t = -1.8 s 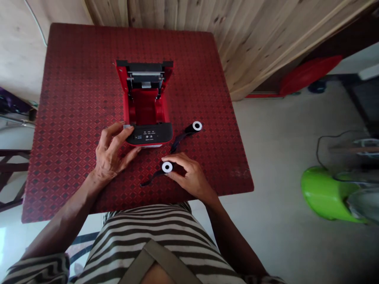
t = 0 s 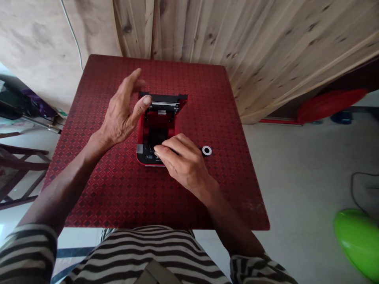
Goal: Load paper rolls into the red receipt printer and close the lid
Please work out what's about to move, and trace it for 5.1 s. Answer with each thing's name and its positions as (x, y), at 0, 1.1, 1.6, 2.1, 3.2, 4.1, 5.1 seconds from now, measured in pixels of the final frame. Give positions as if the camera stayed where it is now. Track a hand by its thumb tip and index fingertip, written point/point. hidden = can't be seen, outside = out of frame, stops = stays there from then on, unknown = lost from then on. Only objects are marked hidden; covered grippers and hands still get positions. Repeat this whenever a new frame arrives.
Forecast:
black paper roll with white end: (158, 137) hidden hidden hidden (154, 132) (156, 130) (165, 185)
left hand: (149, 101)/(143, 70) (152, 171)/(154, 140) (145, 165)/(142, 146) stops
right hand: (160, 149)/(155, 152) (165, 164)/(164, 156) (175, 165)/(181, 151) (174, 166)/(180, 150) (157, 125)/(151, 129) (159, 130)/(153, 127) (168, 195)/(169, 180)

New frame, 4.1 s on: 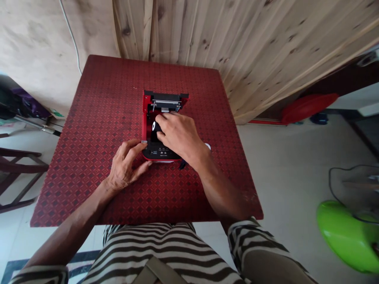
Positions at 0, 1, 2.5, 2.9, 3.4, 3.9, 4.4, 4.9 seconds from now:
black paper roll with white end: (207, 147) (207, 147) (159, 132) (161, 136) (163, 131) stops
black paper roll with white end: (159, 128) (168, 180) stops
left hand: (149, 161)/(146, 143) (149, 160)/(146, 142) (150, 162)/(147, 144) (148, 164)/(145, 143) (157, 99)/(157, 87) (150, 138)/(159, 129) (152, 127)/(160, 118) (150, 142)/(160, 133)
right hand: (161, 128)/(155, 125) (172, 190)/(173, 175) (164, 132)/(157, 133) (172, 134)/(151, 133) (165, 144)/(160, 149) (161, 150)/(155, 152) (167, 145)/(157, 148) (173, 153)/(164, 157)

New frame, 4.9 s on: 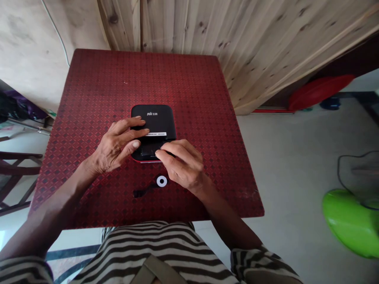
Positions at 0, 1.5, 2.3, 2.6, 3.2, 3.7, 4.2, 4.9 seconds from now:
black paper roll with white end: (150, 131) (150, 131) (150, 131) (146, 129) (179, 122) (195, 140) stops
black paper roll with white end: (162, 181) (162, 181) (162, 181) (162, 181) (162, 181) (162, 181) (161, 180) (153, 132)
left hand: (139, 144)/(149, 133) (140, 162)/(136, 145) stops
right hand: (163, 154)/(153, 158) (177, 137)/(168, 141) (155, 127)/(150, 131) (149, 123)/(143, 127) (176, 131)/(176, 119) (191, 147)/(194, 135) (161, 185)/(160, 170) (157, 136)/(150, 130)

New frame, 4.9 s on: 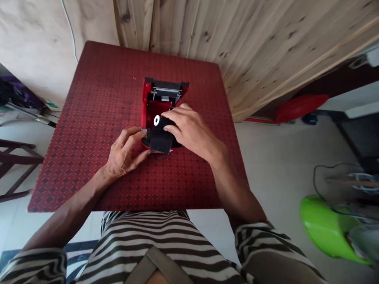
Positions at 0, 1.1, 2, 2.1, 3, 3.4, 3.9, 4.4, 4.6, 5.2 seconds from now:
red receipt printer with black lid: (162, 115) (162, 115) (163, 122) (163, 122) (162, 125) (161, 125) (159, 124) (161, 118) stops
black paper roll with white end: (162, 122) (160, 120) (160, 120) (160, 120) (160, 120) (160, 120) (160, 120) (160, 120) (160, 120) (155, 118)
left hand: (149, 151)/(147, 133) (147, 152)/(141, 125) (153, 140)/(158, 123) (154, 147)/(159, 123) (149, 149)/(148, 130) stops
right hand: (165, 126)/(159, 120) (162, 139)/(156, 128) (166, 141)/(157, 141) (165, 141)/(158, 141) (177, 152)/(175, 138) (168, 150)/(174, 136) (167, 149)/(174, 136) (187, 136)/(184, 126) (169, 116)/(162, 120) (160, 113)/(152, 114)

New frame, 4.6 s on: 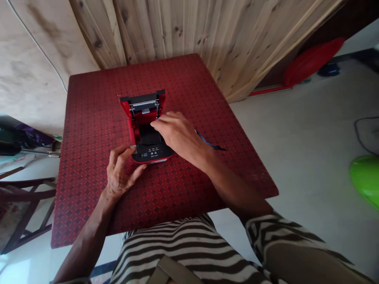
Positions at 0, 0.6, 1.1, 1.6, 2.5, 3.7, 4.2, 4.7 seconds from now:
black paper roll with white end: (197, 133) (197, 133) (197, 133) (197, 133) (197, 133) (173, 126) (148, 134) (147, 138)
black paper roll with white end: (147, 133) (145, 132) (145, 131) (144, 130) (173, 179) stops
right hand: (156, 127)/(152, 132) (148, 125)/(143, 128) (149, 128)/(144, 129) (149, 127)/(141, 126) (167, 187)/(169, 177) (179, 137)/(162, 123) (157, 131)/(151, 134) (156, 134)/(139, 136)

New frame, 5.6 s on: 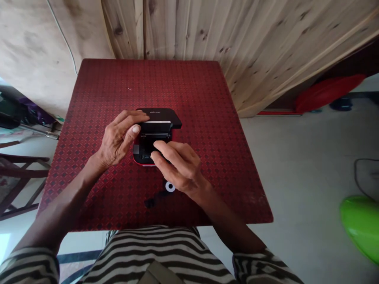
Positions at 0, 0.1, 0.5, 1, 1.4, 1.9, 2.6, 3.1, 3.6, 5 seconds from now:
black paper roll with white end: (152, 143) (152, 143) (152, 143) (152, 143) (152, 143) (152, 143) (152, 143) (150, 132) (155, 132) (190, 147)
black paper roll with white end: (169, 186) (169, 186) (169, 186) (169, 186) (169, 186) (169, 186) (169, 186) (169, 186) (169, 186) (182, 180)
left hand: (138, 129)/(150, 119) (139, 137)/(150, 127) (144, 164)/(152, 137) (147, 171)/(151, 139) (143, 164)/(139, 149) stops
right hand: (157, 154)/(152, 158) (157, 155)/(151, 159) (156, 156)/(149, 158) (162, 159)/(159, 150) (174, 142)/(170, 142) (173, 146)/(169, 146) (183, 139)/(176, 137) (153, 129)/(148, 132) (157, 136)/(154, 132) (173, 191)/(175, 175)

